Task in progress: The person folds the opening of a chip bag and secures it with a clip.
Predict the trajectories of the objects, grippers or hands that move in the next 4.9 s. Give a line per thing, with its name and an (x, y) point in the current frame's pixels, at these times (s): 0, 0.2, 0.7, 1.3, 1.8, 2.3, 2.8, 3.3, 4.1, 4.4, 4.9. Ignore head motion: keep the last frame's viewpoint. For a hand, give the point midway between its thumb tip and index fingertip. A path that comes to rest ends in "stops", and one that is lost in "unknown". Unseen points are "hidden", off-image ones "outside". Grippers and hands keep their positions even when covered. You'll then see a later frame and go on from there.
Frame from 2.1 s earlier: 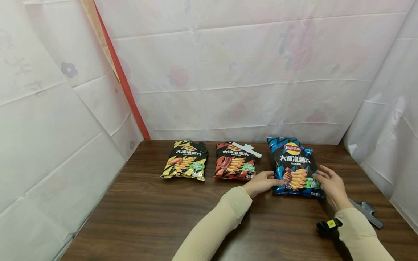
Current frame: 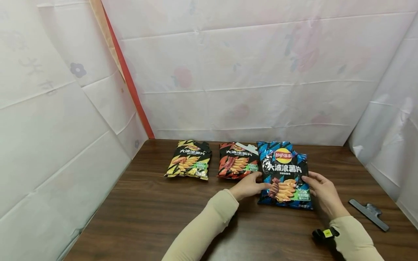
blue chip bag: (283, 175) (281, 177) (273, 179) (267, 179) (258, 180) (249, 180) (242, 181) (240, 182) stops
left hand: (262, 179) (259, 180) (250, 177) (246, 175) (236, 174) (231, 174) (224, 172) (221, 170) (221, 171) (221, 171) (217, 168)
right hand: (300, 174) (296, 175) (287, 176) (283, 175) (274, 175) (266, 174) (258, 176) (255, 176) (257, 166) stops

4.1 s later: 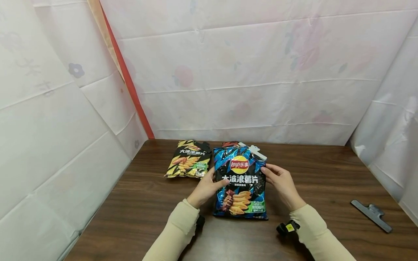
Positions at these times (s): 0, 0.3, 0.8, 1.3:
left hand: (222, 171) (221, 171) (218, 168) (210, 155)

